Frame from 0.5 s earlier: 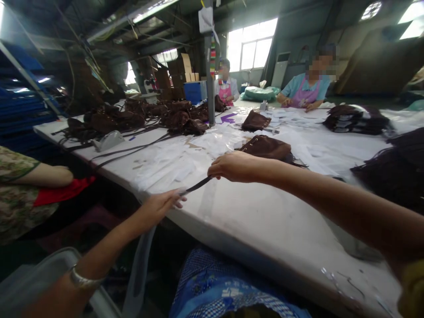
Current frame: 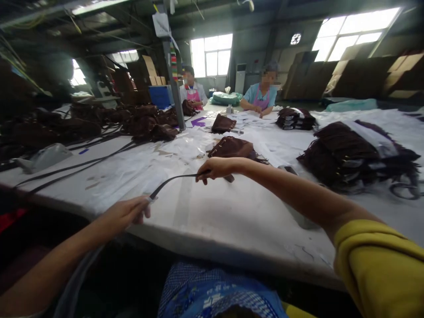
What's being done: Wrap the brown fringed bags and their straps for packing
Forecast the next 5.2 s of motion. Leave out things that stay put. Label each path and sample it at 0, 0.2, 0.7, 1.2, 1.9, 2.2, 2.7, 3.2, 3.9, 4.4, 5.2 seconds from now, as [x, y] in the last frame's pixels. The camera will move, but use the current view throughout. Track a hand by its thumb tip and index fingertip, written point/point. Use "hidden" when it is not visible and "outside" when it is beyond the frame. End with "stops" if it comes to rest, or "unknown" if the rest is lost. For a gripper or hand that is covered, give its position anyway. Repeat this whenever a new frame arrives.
bag strap with clear plastic sleeve: [166, 182] [163, 195] [170, 198] [171, 199] [184, 186] [184, 185] [187, 180] [193, 184] [201, 179] [204, 178] [185, 209]
left hand: [150, 203]/[149, 214] [167, 185]/[172, 189] [177, 183]/[183, 190] [178, 186]/[180, 200] [179, 188]/[175, 202] [181, 186]/[176, 200] [196, 170]/[196, 181] [190, 186]/[186, 192] [200, 179]/[197, 184] [208, 169]/[204, 171] [146, 237]/[147, 251]
right hand: [200, 181]/[198, 184] [188, 183]/[188, 187] [180, 176]/[179, 183] [184, 182]/[181, 186] [202, 178]/[199, 180] [206, 184]/[200, 179] [198, 177]/[189, 173] [209, 179]/[208, 179] [211, 173]/[211, 174] [209, 181]/[204, 177] [227, 176]/[221, 175]

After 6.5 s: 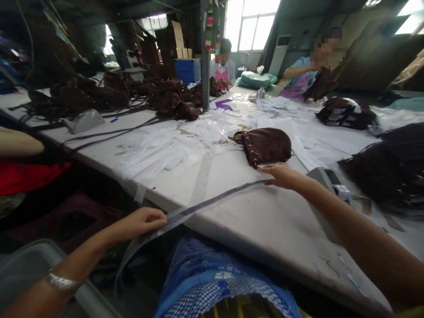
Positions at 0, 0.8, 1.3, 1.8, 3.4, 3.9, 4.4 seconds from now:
bag strap with clear plastic sleeve: [209, 202] [218, 189] [212, 188] [218, 189] [210, 191] [215, 191] [214, 202]
left hand: [168, 222]/[164, 230] [194, 204]/[187, 208] [199, 190]/[197, 194] [217, 189]/[216, 181] unknown
right hand: [261, 182]/[254, 172] [249, 179]/[245, 174] [228, 187]/[226, 187] [220, 192]/[217, 189] [259, 198]/[252, 191] [285, 197]/[278, 196] [247, 197]/[238, 187]

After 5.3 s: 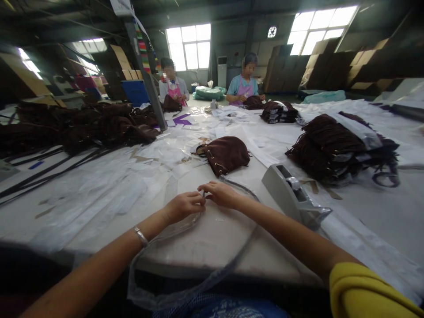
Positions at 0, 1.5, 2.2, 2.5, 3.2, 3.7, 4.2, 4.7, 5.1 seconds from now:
bag strap with clear plastic sleeve: [222, 269] [224, 274] [224, 281] [226, 286] [226, 296] [225, 298] [222, 302] [222, 311] [221, 303]
left hand: [201, 208]/[204, 212] [201, 201]/[202, 200] [197, 208]/[196, 210] [199, 206]/[198, 211] [203, 208]/[203, 204] [202, 210]/[199, 213] [206, 215]/[209, 207] [201, 218]/[200, 219] [206, 211]/[208, 209]
right hand: [206, 197]/[198, 192] [206, 214]/[204, 213] [201, 208]/[205, 210] [203, 214]/[200, 207] [213, 209]/[204, 210] [210, 217]/[207, 217] [212, 217]/[206, 219] [208, 221]/[208, 219] [211, 225]/[210, 220]

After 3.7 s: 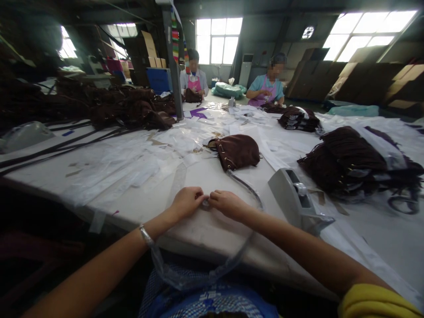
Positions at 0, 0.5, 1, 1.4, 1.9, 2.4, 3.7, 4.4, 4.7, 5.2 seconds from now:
bag strap with clear plastic sleeve: [215, 274] [212, 276] [211, 283] [212, 277] [211, 277] [215, 261] [210, 226] [211, 217] [209, 210] [211, 209]
left hand: [206, 196]/[203, 198] [209, 201]/[213, 195] [205, 203]/[203, 204] [210, 198]/[212, 197] stops
right hand: [213, 205]/[210, 204] [215, 204]/[209, 205] [210, 207]/[211, 206] [212, 211]/[212, 207] [209, 210]/[209, 206] [213, 206]/[215, 205] [216, 210]/[214, 208] [218, 209]/[214, 208] [211, 210]/[213, 208] [216, 210]/[218, 208]

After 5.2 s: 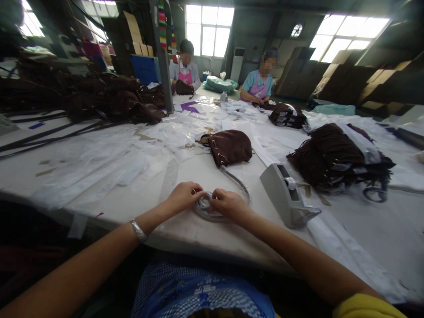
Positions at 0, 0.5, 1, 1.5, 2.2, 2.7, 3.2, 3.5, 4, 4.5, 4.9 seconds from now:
bag strap with clear plastic sleeve: [205, 206] [207, 210] [203, 206] [206, 207] [205, 208] [206, 206] [208, 204] [209, 201] [210, 192] [212, 190] [212, 188]
left hand: [206, 193]/[204, 194] [206, 198]/[213, 191] [202, 198]/[199, 197] [204, 199]/[205, 193] [202, 196]/[201, 197] [195, 216]/[207, 205] [203, 210]/[207, 211] [201, 198]/[206, 205] [208, 206]/[212, 200] [202, 194]/[209, 196] [213, 201]/[215, 196]
right hand: [210, 206]/[213, 204] [216, 207]/[210, 204] [207, 210]/[210, 208] [213, 202]/[207, 202] [218, 205]/[210, 204] [215, 207]/[212, 208] [225, 201]/[216, 198] [220, 207]/[210, 201] [219, 203]/[212, 196] [220, 199]/[213, 192] [221, 197]/[217, 190]

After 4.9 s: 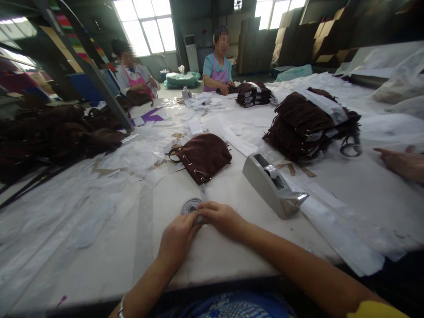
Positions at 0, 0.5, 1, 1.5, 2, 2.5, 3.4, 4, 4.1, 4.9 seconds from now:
small brown paper strip: hidden hidden hidden hidden hidden [165, 166] [199, 183] [200, 213] [200, 209] [185, 209]
left hand: [198, 224]/[199, 217] [197, 216]/[200, 215] [204, 223]/[204, 219] [192, 226]/[194, 221] [193, 227]/[193, 224] [195, 228]/[195, 224] [191, 226]/[194, 219] [190, 222]/[193, 215] [192, 223]/[193, 215] [196, 222]/[196, 214]
right hand: [204, 217]/[197, 211] [204, 214]/[202, 216] [202, 216]/[207, 222] [168, 177]/[164, 176] [162, 162]/[164, 158] [153, 157]/[158, 155] [189, 177]/[188, 172] [198, 217]/[200, 214] [194, 217]/[198, 211] [199, 216]/[194, 212]

